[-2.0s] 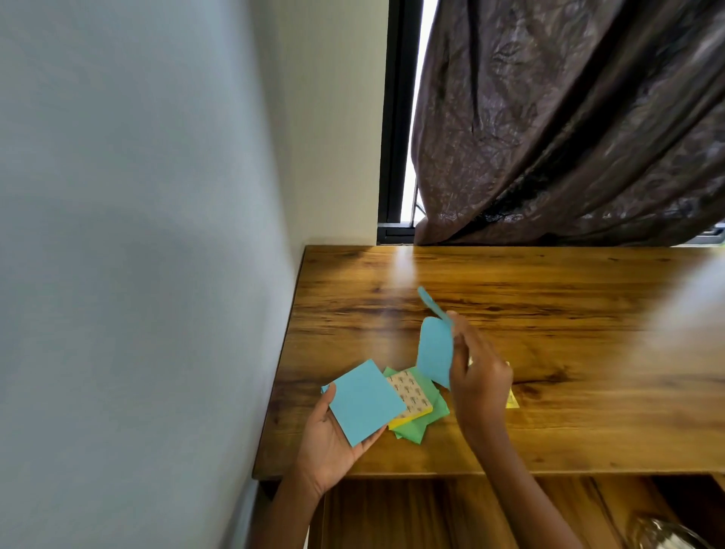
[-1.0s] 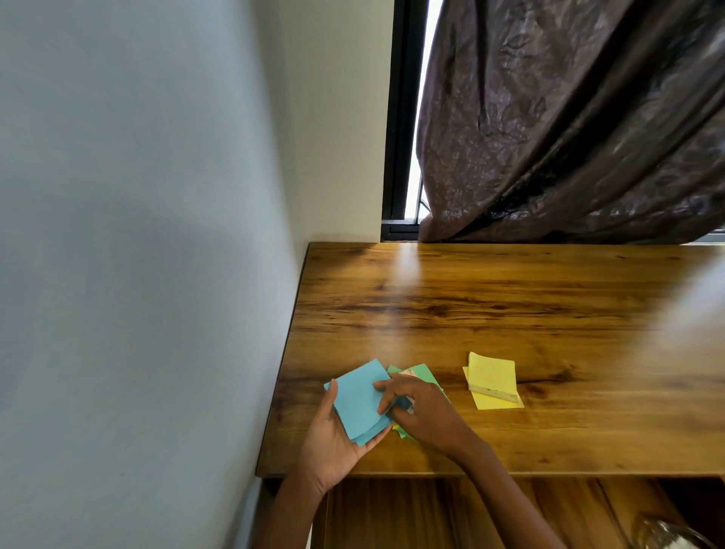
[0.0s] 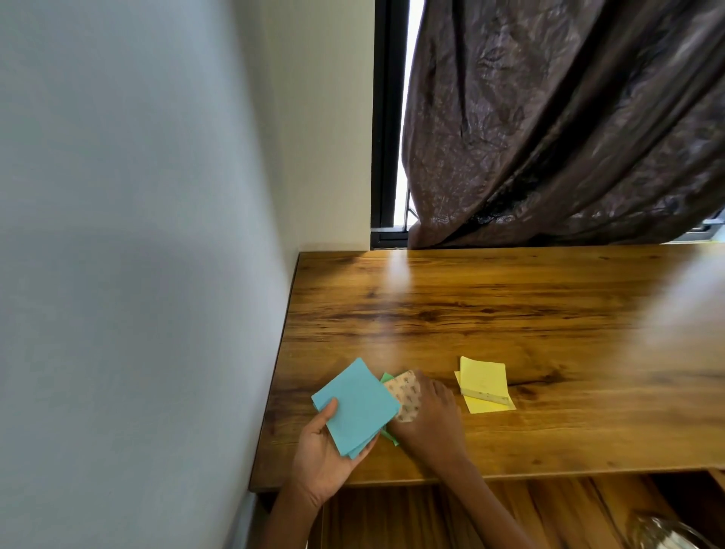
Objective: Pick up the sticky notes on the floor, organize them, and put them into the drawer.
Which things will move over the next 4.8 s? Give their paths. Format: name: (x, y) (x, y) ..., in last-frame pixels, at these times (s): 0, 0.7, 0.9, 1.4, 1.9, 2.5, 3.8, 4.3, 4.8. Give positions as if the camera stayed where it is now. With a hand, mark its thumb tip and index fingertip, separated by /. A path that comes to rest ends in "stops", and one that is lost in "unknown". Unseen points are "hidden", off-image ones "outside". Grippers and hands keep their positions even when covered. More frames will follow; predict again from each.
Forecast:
stack of blue sticky notes: (356, 408) (356, 409) (356, 410) (355, 408) (354, 396) (363, 399) (392, 390) (392, 389) hidden
yellow sticky pad with patterned backing: (404, 396) (481, 390) stops
green sticky note: (391, 431) (404, 406) (407, 409) (426, 349) (354, 412) (359, 413) hidden hidden hidden
green sticky note: (411, 418) (411, 418) (411, 418) (411, 418) (411, 418) (413, 399) (395, 412) (394, 416) (410, 443)
left hand: (351, 403)/(358, 397) (352, 413)/(358, 399) (352, 403)/(358, 398) (347, 400)/(358, 398) (353, 407)/(363, 396) (353, 409)/(365, 400) (376, 391)/(374, 385) (372, 398)/(373, 389) (378, 404)/(385, 404)
right hand: (377, 411)/(414, 365) (393, 413)/(418, 376) (396, 416)/(425, 380) (446, 349)/(458, 342) (378, 388)/(383, 382) (421, 393)/(432, 386) (408, 384)/(402, 381) (409, 394)/(399, 389) (422, 440)/(422, 416)

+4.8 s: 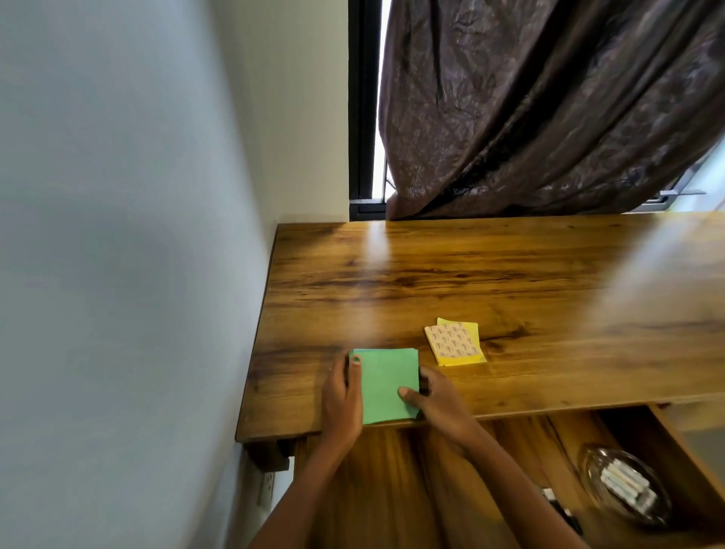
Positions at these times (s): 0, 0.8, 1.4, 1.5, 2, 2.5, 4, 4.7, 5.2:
yellow sticky pad with patterned backing: (451, 342) (451, 342) (451, 342) (451, 342) (451, 342) (446, 342) (362, 376) (359, 400) (358, 403)
green sticky note: (385, 385) (344, 531) (340, 534) (340, 534) (342, 512) stops
yellow sticky note with dirty strip: (470, 331) (470, 331) (470, 331) (470, 331) (470, 331) (470, 331) (456, 345) (363, 366) (361, 375)
left hand: (356, 357)/(364, 357) (346, 365)/(359, 366) (343, 364)/(363, 376) (344, 365)/(363, 376) (345, 365)/(363, 377) (353, 367)/(367, 377) (356, 367)/(364, 359) (335, 353)/(364, 352) (363, 367)/(367, 360)
right hand: (398, 386)/(397, 367) (368, 545)/(364, 514) (366, 523)/(368, 481) (368, 507)/(368, 474) (365, 497)/(362, 483) (455, 335)/(456, 330) (448, 356)/(480, 346) (367, 367)/(379, 360) (371, 368)/(376, 349)

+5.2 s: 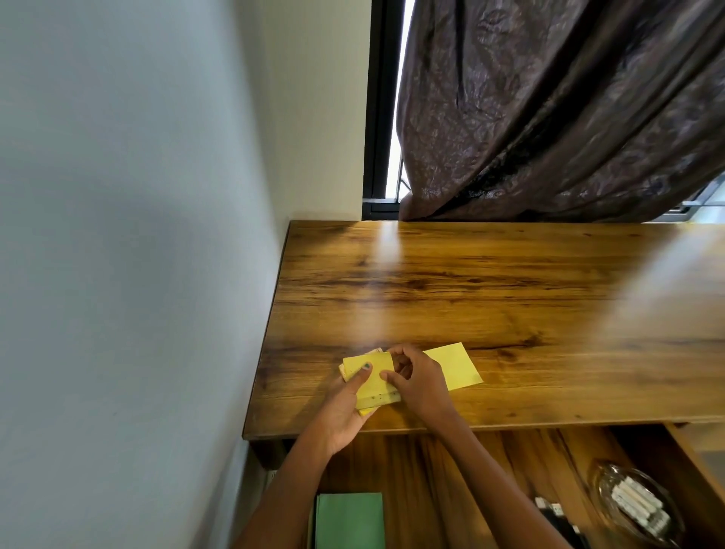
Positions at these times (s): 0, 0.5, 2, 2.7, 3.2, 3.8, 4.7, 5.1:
plain yellow sticky note: (455, 367) (444, 360) (439, 358) (363, 381) (374, 381) (393, 369) (394, 370) (400, 399)
left hand: (373, 370)/(377, 364) (371, 371)/(377, 361) (372, 371)/(376, 361) (357, 357)/(382, 365) (373, 362)/(376, 364) (384, 375)/(377, 348) (382, 373)/(387, 360) (383, 377)/(389, 384)
right hand: (381, 372)/(386, 353) (425, 365)/(451, 346) (453, 372)/(437, 352) (376, 400)/(353, 368) (392, 378)/(383, 369) (403, 387)/(397, 360) (402, 362)/(415, 344) (414, 394)/(420, 381)

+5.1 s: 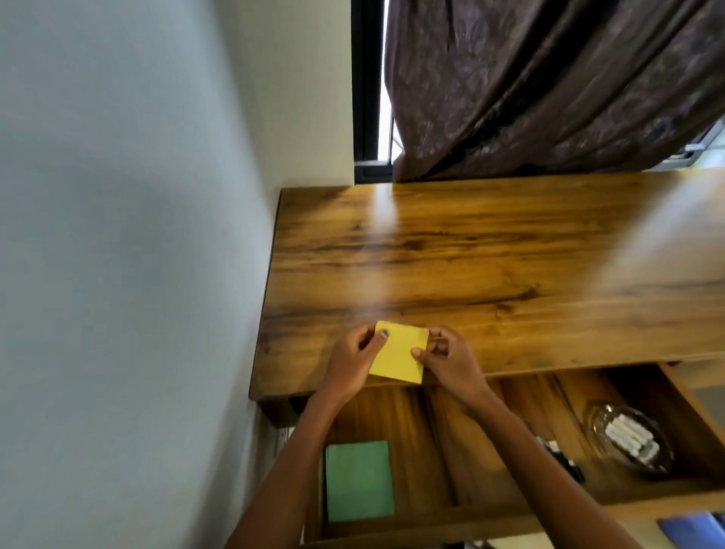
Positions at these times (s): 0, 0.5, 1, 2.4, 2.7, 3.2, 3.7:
plain yellow sticky note: (399, 351) (363, 469) (350, 484) (362, 467) (362, 467) (362, 467) hidden
wooden desk drawer: (496, 455) (496, 455) (496, 455) (520, 440) (521, 422) (492, 373) (490, 348)
left hand: (382, 333)/(388, 340) (368, 347)/(367, 325) (368, 346)/(366, 322) (500, 531)/(504, 406) (516, 520)/(494, 391) (468, 413)/(443, 360) (441, 384)/(442, 353)
right hand: (413, 348)/(418, 336) (374, 458)/(377, 436) (363, 479)/(362, 434) (514, 538)/(504, 401) (503, 508)/(494, 374) (475, 404)/(474, 335) (471, 395)/(477, 356)

